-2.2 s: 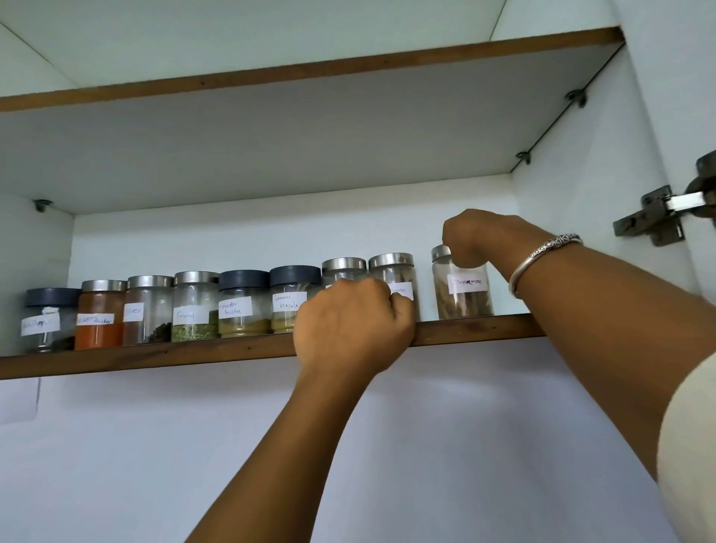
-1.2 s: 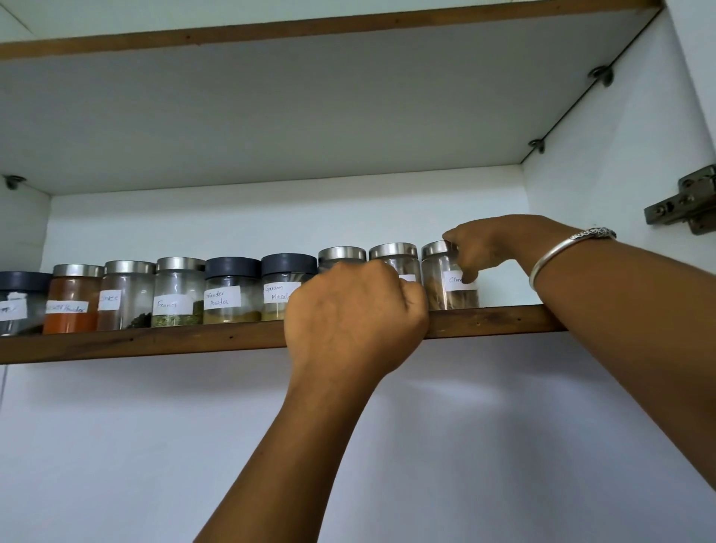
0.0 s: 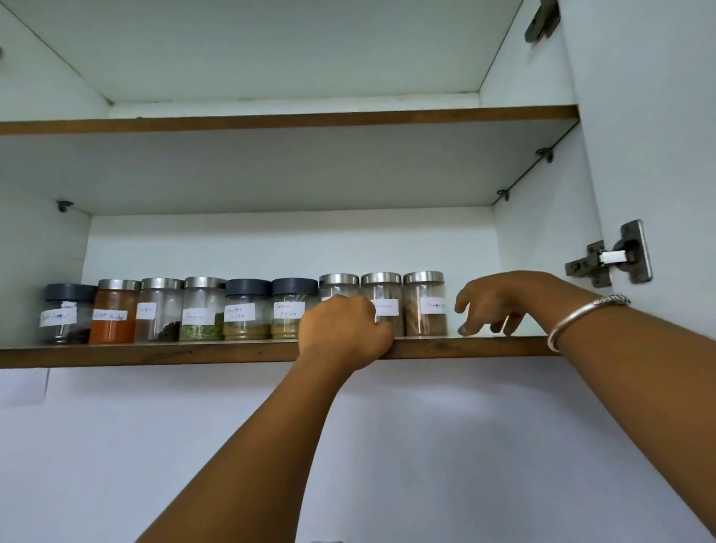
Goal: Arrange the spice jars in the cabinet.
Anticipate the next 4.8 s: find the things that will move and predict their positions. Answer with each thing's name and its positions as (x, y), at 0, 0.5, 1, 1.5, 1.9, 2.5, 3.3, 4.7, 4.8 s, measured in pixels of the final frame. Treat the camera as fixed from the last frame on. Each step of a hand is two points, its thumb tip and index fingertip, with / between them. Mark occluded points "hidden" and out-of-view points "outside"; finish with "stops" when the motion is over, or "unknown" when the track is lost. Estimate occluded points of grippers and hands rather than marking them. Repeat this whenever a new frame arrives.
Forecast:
left hand: (378, 317)/(361, 334) (378, 312)/(358, 335) (380, 308)/(360, 331) (379, 306)/(366, 327) (275, 320)/(265, 338) (94, 319)/(96, 339) (91, 313)/(86, 336) (42, 314)/(58, 334) (46, 316)/(64, 328)
right hand: (465, 331)/(470, 317) (424, 287)/(411, 277) (425, 272)/(424, 276) (382, 284)/(379, 276) (303, 307)/(305, 285) (228, 305)/(233, 288) (164, 306)/(166, 272) (124, 320)/(119, 277) (105, 331)/(105, 295)

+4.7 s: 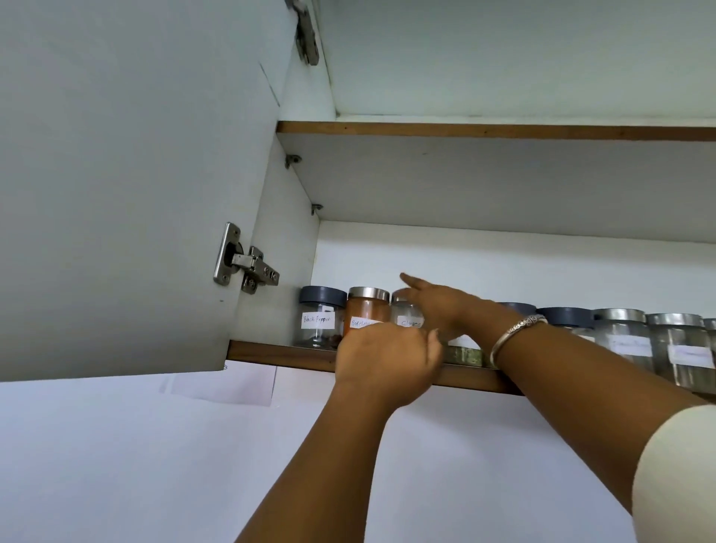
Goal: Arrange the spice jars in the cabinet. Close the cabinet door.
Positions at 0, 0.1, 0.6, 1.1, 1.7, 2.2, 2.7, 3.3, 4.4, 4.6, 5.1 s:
left-hinged wooden cabinet door: (123, 185) (123, 185) (123, 185) (123, 185) outside outside outside (446, 138) (461, 155) stops
left hand: (436, 325)/(415, 346) (435, 328)/(417, 340) (481, 442)/(422, 346) unknown
right hand: (411, 333)/(392, 287) (410, 344)/(390, 305) (485, 432)/(486, 358) unknown

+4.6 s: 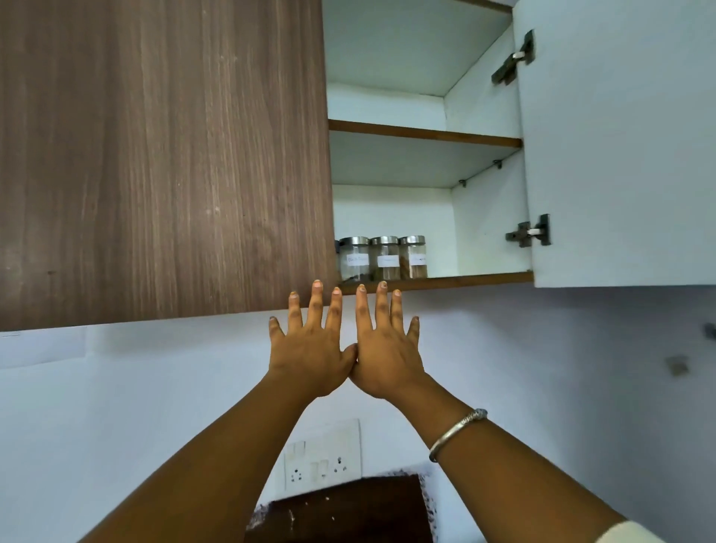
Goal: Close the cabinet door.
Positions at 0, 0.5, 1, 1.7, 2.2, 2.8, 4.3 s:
right-hinged wooden cabinet door: (621, 140) (621, 140) (621, 140) outside outside (490, 141) (466, 185)
left hand: (360, 338)/(336, 285) (658, 383)/(624, 281) outside outside outside (460, 296)/(431, 215) (342, 344)/(334, 277)
right hand: (341, 349)/(361, 285) (599, 390)/(645, 281) outside outside outside (448, 295)/(438, 257) (358, 335)/(350, 277)

